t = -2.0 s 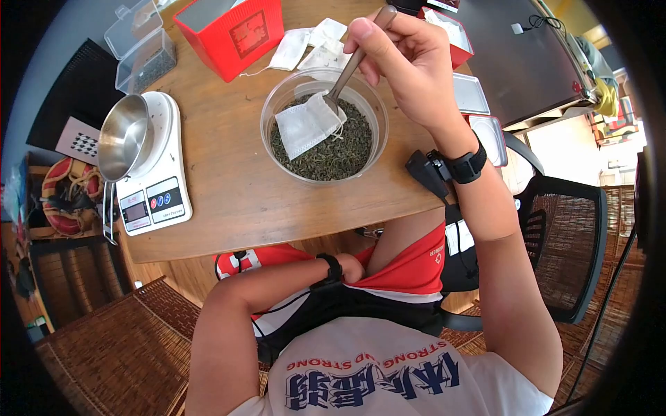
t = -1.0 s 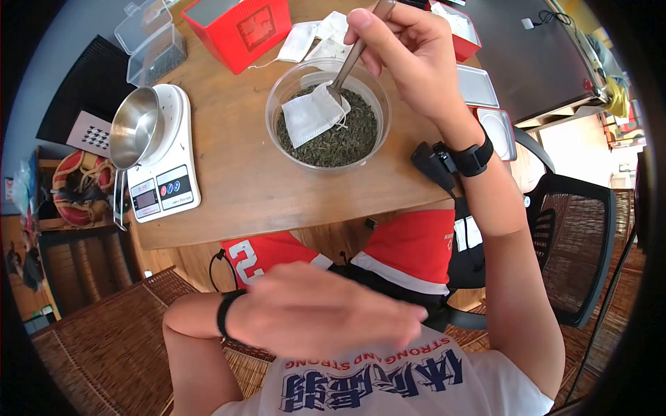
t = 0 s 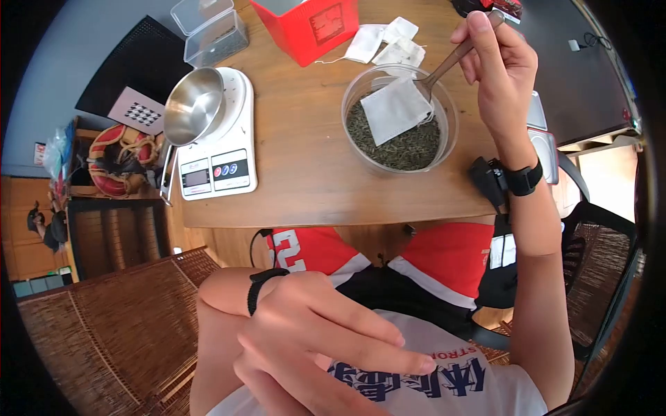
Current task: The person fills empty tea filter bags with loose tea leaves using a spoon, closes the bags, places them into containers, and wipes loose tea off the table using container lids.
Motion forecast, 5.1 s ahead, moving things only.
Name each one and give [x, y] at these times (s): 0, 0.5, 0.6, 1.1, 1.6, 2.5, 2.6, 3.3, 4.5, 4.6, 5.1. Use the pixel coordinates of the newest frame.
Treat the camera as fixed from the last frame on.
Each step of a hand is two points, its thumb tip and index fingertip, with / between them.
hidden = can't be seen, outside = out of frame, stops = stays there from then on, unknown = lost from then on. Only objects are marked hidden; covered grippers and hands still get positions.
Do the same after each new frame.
metal spoon: [442, 68] [428, 72] [425, 71] [425, 74] [428, 73] stops
left hand: outside outside outside outside/[461, 403] [435, 402]/[468, 414] outside outside outside [368, 76]/[363, 67] [356, 71]/[352, 64] [329, 62]/[335, 61]
right hand: [473, 23]/[457, 36] [457, 17]/[454, 46] [459, 22]/[460, 56] [455, 22]/[441, 43] [452, 17]/[440, 42] [452, 19]/[441, 43] [453, 20]/[442, 43] [451, 22]/[440, 44] [449, 26]/[440, 48] stops

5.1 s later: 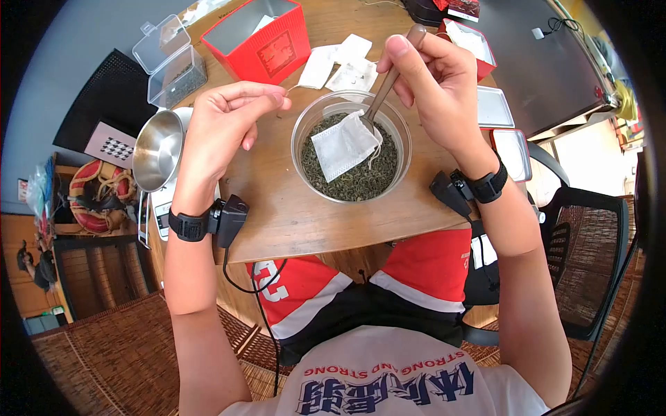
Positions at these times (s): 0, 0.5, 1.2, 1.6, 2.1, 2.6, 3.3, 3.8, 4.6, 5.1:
left hand: [276, 98]/[283, 95] [279, 108]/[278, 111] [151, 99]/[162, 94] unknown
right hand: [383, 44]/[378, 69] [383, 44]/[378, 70] [386, 44]/[378, 68] [384, 46]/[392, 79] [400, 25]/[416, 1] [551, 13]/[505, 2] [529, 24]/[495, 23] [546, 15]/[513, 13] [555, 11]/[524, 9] [565, 21]/[537, 22]

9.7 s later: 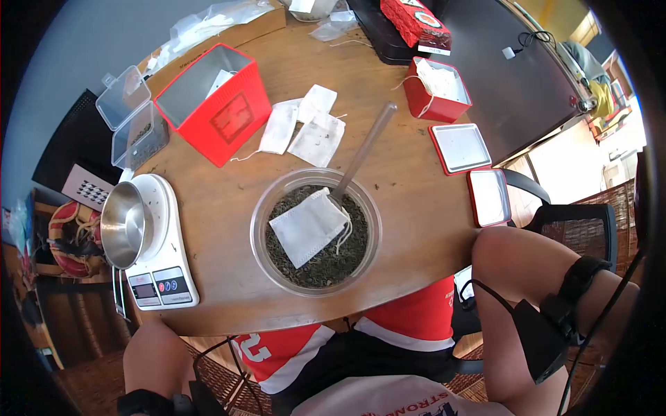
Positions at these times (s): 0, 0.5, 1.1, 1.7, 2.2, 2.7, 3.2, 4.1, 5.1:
metal spoon: [351, 171] [351, 171] [351, 171] [343, 169] [334, 160] [340, 141] [370, 124] [340, 166] [355, 155]
white drawstring tea filter bag: [308, 227] [308, 227] [308, 227] [308, 227] [301, 219] [295, 205] [290, 204] [289, 197] [289, 198]

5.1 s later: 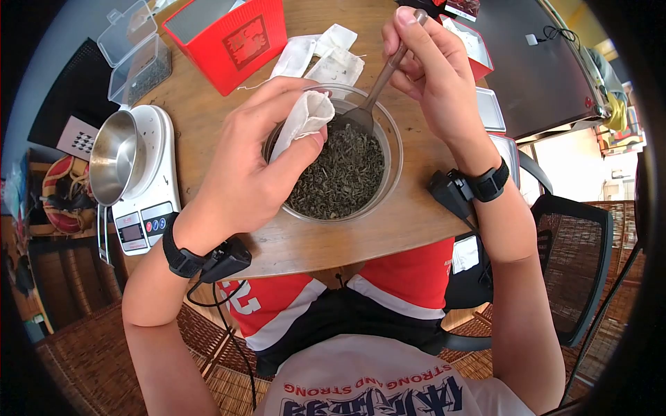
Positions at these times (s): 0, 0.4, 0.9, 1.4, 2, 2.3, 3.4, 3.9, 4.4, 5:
metal spoon: [379, 86] [379, 90] [375, 95] [375, 93] [356, 98] [353, 97] [384, 82] [398, 79] [396, 80] [370, 105]
white drawstring tea filter bag: [302, 124] [302, 124] [304, 125] [311, 131] [330, 165] [330, 165] [318, 160] [296, 150] stops
left hand: [316, 137]/[319, 125] [317, 138]/[319, 122] [318, 139]/[320, 121] [328, 136]/[324, 109] [230, 146]/[233, 119] [229, 145]/[226, 116] [315, 196]/[293, 154] [283, 168]/[271, 145] [291, 168]/[264, 142] [285, 173]/[268, 141]
right hand: [402, 18]/[392, 54] [405, 18]/[392, 54] [394, 20]/[384, 61] [392, 22]/[382, 61] [391, 20]/[380, 60] [393, 20]/[383, 59] [386, 14]/[384, 56] [411, 13]/[393, 58] [407, 11]/[389, 52] [360, 35]/[362, 76]

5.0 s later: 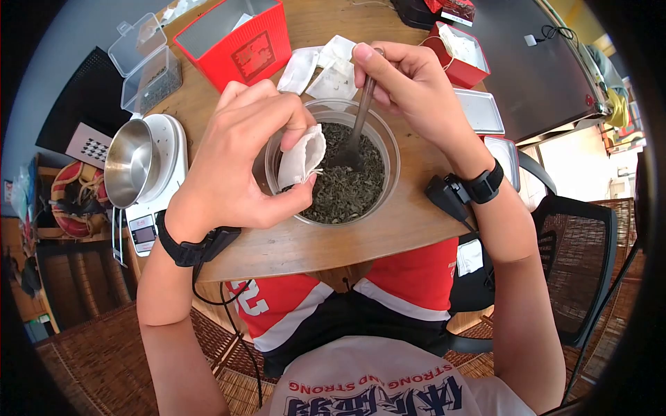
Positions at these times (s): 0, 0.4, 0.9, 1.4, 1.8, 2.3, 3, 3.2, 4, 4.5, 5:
metal spoon: [361, 116] [375, 102] [385, 85] [383, 87] [383, 88] [380, 91] [386, 93] [385, 94] [383, 95] [400, 95] [378, 89]
left hand: [291, 178]/[275, 149] [292, 179]/[278, 149] [293, 180]/[279, 150] [298, 178]/[281, 148] [296, 179]/[279, 149] [296, 179]/[278, 149] [300, 177]/[283, 147] [294, 179]/[277, 150] [300, 178]/[281, 147] [293, 169]/[277, 144] [304, 168]/[310, 121]
right hand: [356, 50]/[359, 88] [381, 27]/[373, 67] [428, 10]/[406, 46] [447, 14]/[412, 43] [452, 16]/[410, 42] [456, 18]/[408, 40] [468, 20]/[412, 35] unknown

